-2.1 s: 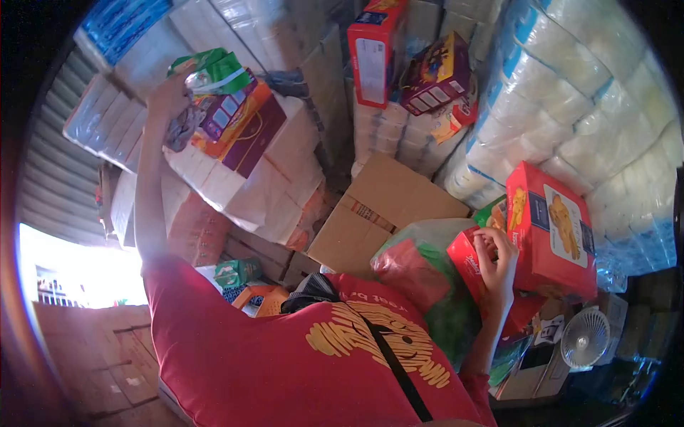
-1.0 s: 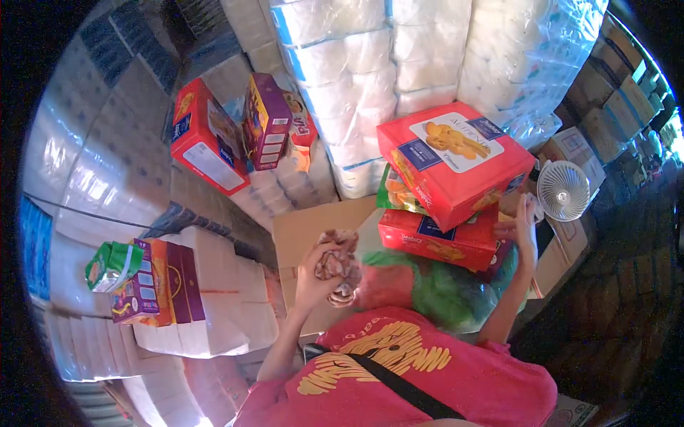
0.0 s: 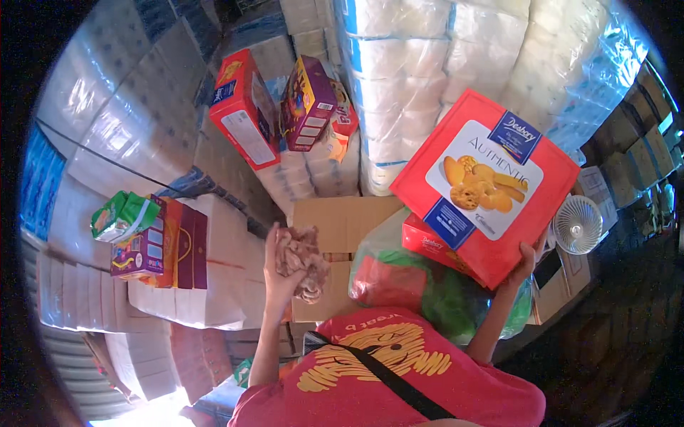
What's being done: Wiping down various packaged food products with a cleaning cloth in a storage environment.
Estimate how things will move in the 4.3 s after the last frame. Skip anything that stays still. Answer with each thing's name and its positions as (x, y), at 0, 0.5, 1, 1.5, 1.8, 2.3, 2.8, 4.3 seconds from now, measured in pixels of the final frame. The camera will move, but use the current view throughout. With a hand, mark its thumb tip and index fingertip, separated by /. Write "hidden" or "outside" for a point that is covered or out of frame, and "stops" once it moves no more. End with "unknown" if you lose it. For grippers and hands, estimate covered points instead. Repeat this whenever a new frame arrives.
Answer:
large red Desbory cookie box: (485, 187) (426, 211) (418, 142) (405, 172) (408, 188) (429, 161) (409, 160) (426, 98)
brown patterned cleaning cloth: (300, 262) (266, 157) (325, 211) (310, 162) (298, 198) (325, 233) (301, 182) (419, 160)
left hand: (304, 267)/(280, 228) (281, 177)/(211, 135) (357, 257)/(342, 192) (317, 174)/(309, 133) (295, 212)/(289, 172) (328, 238)/(315, 197) (295, 176)/(298, 150) (428, 195)/(432, 180)
right hand: (524, 244)/(544, 219) (499, 267)/(483, 238) (491, 163)/(468, 149) (509, 186)/(485, 174) (508, 198)/(480, 174) (518, 195)/(499, 171) (504, 195)/(497, 169) (464, 182)/(494, 165)

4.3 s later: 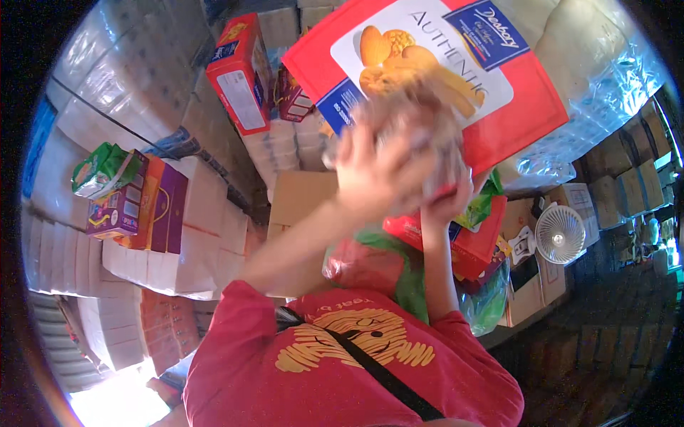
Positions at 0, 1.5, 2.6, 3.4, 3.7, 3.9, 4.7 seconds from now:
large red Desbory cookie box: (427, 80) (437, 92) (433, 96) (434, 96) (440, 103) (429, 95) (446, 76)
brown patterned cleaning cloth: (411, 139) (460, 50) (498, 26) (392, 2) (456, 47) (374, 11) (402, 167)
left hand: (416, 175)/(423, 160) (449, 86)/(464, 74) (481, 62)/(489, 48) (447, 8)/outside (461, 77)/(476, 52) (401, 26)/(397, 2) (389, 177)/(400, 168)
right hand: (453, 169)/(485, 158) (447, 170)/(506, 147) (434, 170)/(515, 139) (454, 175)/(509, 139) (464, 175)/(511, 137) (451, 183)/(511, 138) (445, 174)/(520, 144)

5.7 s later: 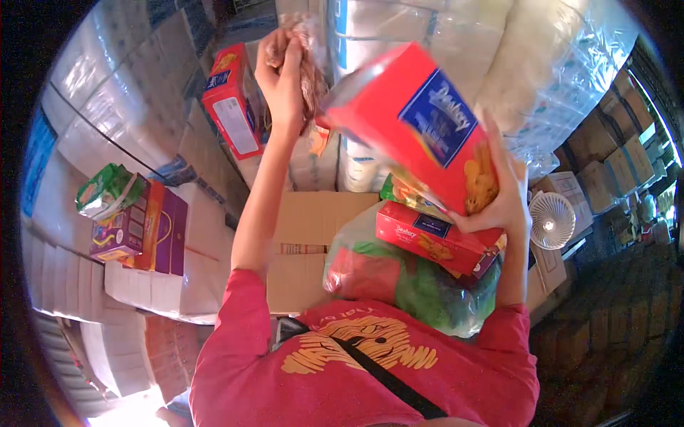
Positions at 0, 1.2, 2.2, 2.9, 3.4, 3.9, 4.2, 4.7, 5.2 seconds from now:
large red Desbory cookie box: (419, 130) (430, 153) (412, 154) (390, 154) (418, 139) (433, 121) (440, 139) (424, 123) (424, 123)
brown patterned cleaning cloth: (303, 66) (362, 90) (362, 95) (310, 110) (369, 102) (300, 123) (327, 83) (369, 94) (369, 114)
left hand: (299, 45)/(297, 37) (380, 89)/(377, 73) (378, 102)/(373, 89) (320, 104)/(307, 91) (384, 115)/(379, 95) (297, 107)/(289, 95) (298, 51)/(270, 20) (369, 100)/(377, 77) (371, 123)/(358, 89)
right hand: (452, 211)/(489, 118) (444, 215)/(513, 165) (412, 208)/(470, 147) (414, 212)/(454, 143) (430, 182)/(472, 110) (450, 160)/(457, 62) (425, 169)/(405, 89) (395, 135)/(419, 69) (366, 153)/(351, 79)

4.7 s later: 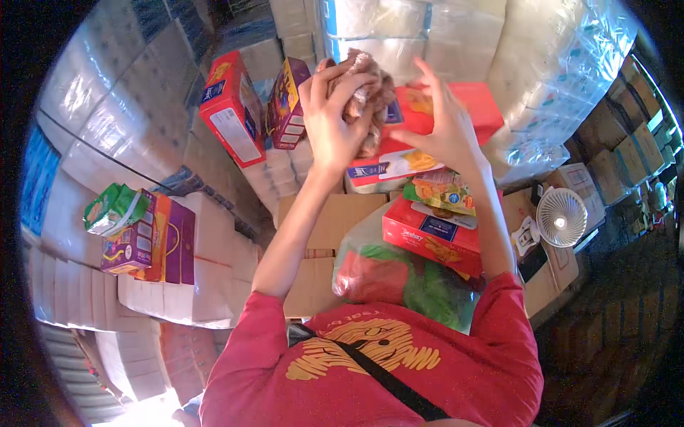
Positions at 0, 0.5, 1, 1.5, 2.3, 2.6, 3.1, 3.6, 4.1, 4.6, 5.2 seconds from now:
large red Desbory cookie box: (422, 128) (422, 128) (422, 128) (433, 149) (437, 177) (430, 170) (418, 179) (437, 175) (443, 165) (435, 161) (433, 164)
brown patterned cleaning cloth: (361, 98) (363, 119) (380, 124) (406, 127) (402, 176) (509, 126) (488, 139) (447, 169) (415, 172) (459, 151) (453, 150)
left hand: (363, 104)/(368, 80) (367, 127)/(350, 93) (387, 144)/(359, 94) (393, 188)/(363, 126) (411, 209)/(405, 156) (407, 204)/(366, 146) (392, 211)/(353, 157) (403, 207)/(371, 154) (410, 194)/(384, 132) (426, 198)/(392, 123) (439, 197)/(418, 137)
right hand: (392, 138)/(413, 66) (362, 161)/(341, 84) (382, 139)/(373, 99) (428, 132)/(426, 94) (400, 216)/(404, 182) (488, 131)/(510, 112) (464, 145)/(483, 121) (432, 195)/(453, 161) (411, 199)/(427, 156) (439, 162)/(456, 122) (434, 169)/(461, 127)

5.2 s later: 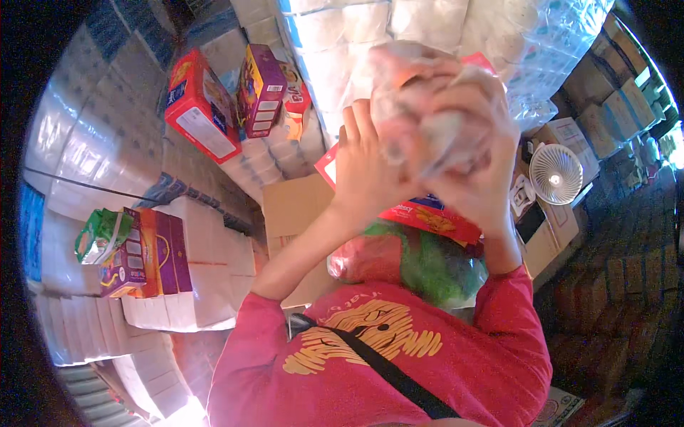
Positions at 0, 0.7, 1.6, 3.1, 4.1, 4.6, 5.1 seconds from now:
large red Desbory cookie box: (411, 130) (413, 129) (421, 128) (416, 131) (425, 153) (413, 157) (422, 142)
brown patterned cleaning cloth: (430, 112) (429, 132) (500, 71) (385, 139) (494, 72) (478, 101) (433, 185)
left hand: (423, 165)/(392, 104) (403, 172)/(370, 103) (424, 174)/(366, 103) (413, 178)/(375, 118) (413, 201)/(375, 141) (419, 204)/(391, 137) (411, 220)/(402, 162)
right hand: (411, 136)/(436, 86) (419, 155)/(434, 114) (479, 74)/(492, 63) (391, 176)/(385, 130) (479, 80)/(495, 66) (466, 108)/(484, 92) (431, 204)/(445, 186)

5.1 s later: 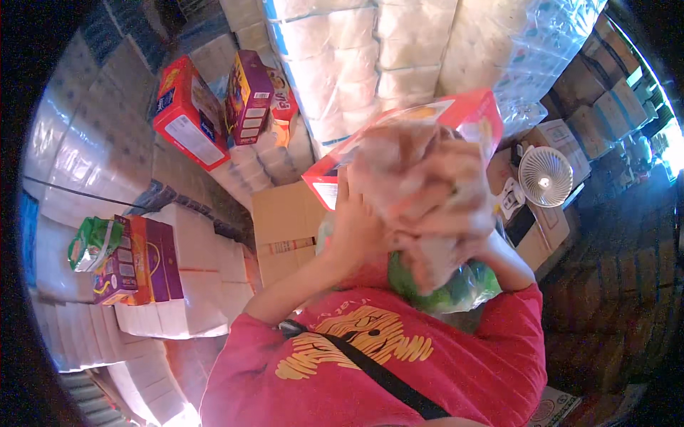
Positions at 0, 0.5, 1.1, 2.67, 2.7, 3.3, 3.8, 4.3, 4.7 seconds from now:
large red Desbory cookie box: (406, 147) (399, 144) (382, 110) (396, 151) (396, 151) (406, 166) (415, 141) (386, 136) (376, 133)
brown patterned cleaning cloth: (415, 192) (468, 93) (482, 87) (465, 128) (470, 111) (495, 100) (385, 188) (418, 113) (477, 100)
left hand: (396, 226)/(385, 169) (387, 192)/(337, 126) (375, 166)/(316, 108) (423, 186)/(373, 119) (423, 187)/(372, 120) (416, 207)/(404, 139) (371, 204)/(348, 159) (356, 185)/(324, 138) (345, 189)/(311, 136)
right hand: (414, 212)/(427, 194) (442, 100)/(459, 82) (463, 82)/(477, 65) (445, 129)/(459, 105) (458, 112)/(471, 91) (483, 109)/(496, 95) (378, 212)/(380, 183) (396, 129)/(410, 93) (451, 101)/(471, 82)

